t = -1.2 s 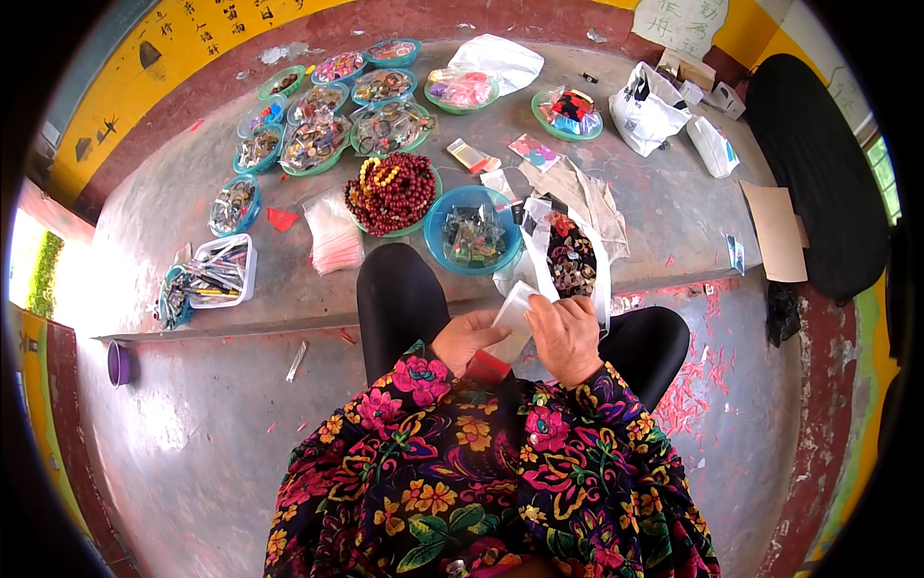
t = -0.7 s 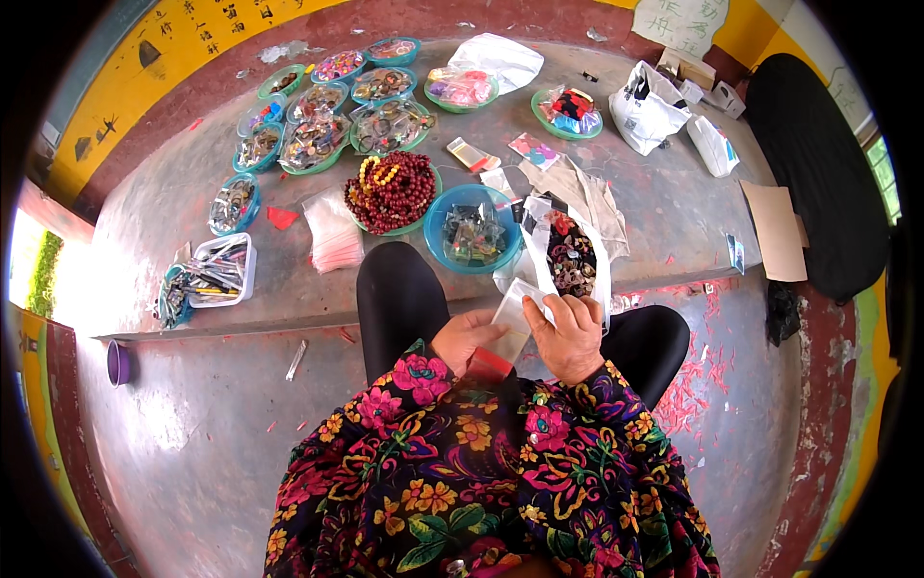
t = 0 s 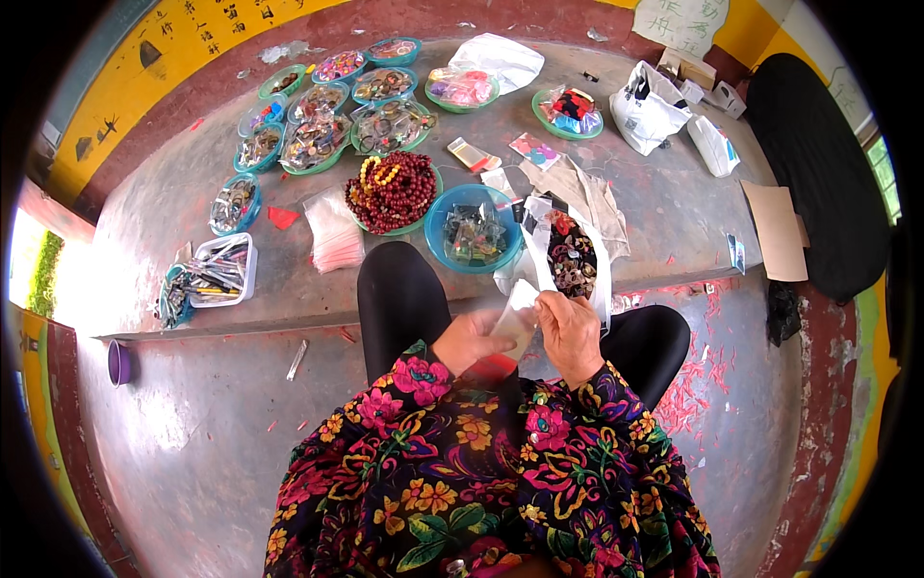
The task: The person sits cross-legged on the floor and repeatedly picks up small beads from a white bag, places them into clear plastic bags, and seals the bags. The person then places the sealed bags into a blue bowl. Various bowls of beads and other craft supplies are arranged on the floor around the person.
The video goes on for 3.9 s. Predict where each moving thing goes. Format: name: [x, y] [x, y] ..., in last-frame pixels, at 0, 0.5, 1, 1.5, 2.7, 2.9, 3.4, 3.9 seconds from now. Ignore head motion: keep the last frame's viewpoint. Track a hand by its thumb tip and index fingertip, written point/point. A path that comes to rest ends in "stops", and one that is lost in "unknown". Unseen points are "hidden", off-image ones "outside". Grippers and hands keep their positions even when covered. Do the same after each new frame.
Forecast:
stack of clear plastic bags with red end: [507, 332] [509, 335] [504, 330] [503, 339] [377, 253] [388, 239] [388, 239] hidden
single clear plastic bag: hidden hidden [571, 279] [492, 293] [525, 291] [527, 292] [509, 304] [527, 336]
left hand: [512, 345]/[526, 319] [510, 347]/[522, 321] [501, 341]/[513, 322] [508, 348]/[521, 321] [369, 270]/[369, 269] [361, 238]/[361, 233] [494, 295]/[504, 293] [517, 320]/[523, 322]
right hand: [542, 304]/[543, 302] [553, 293]/[552, 295] [597, 269]/[589, 273] [526, 280]/[523, 286] [575, 310]/[570, 314] [569, 308]/[563, 311] [535, 317]/[531, 320] [536, 321]/[527, 316]

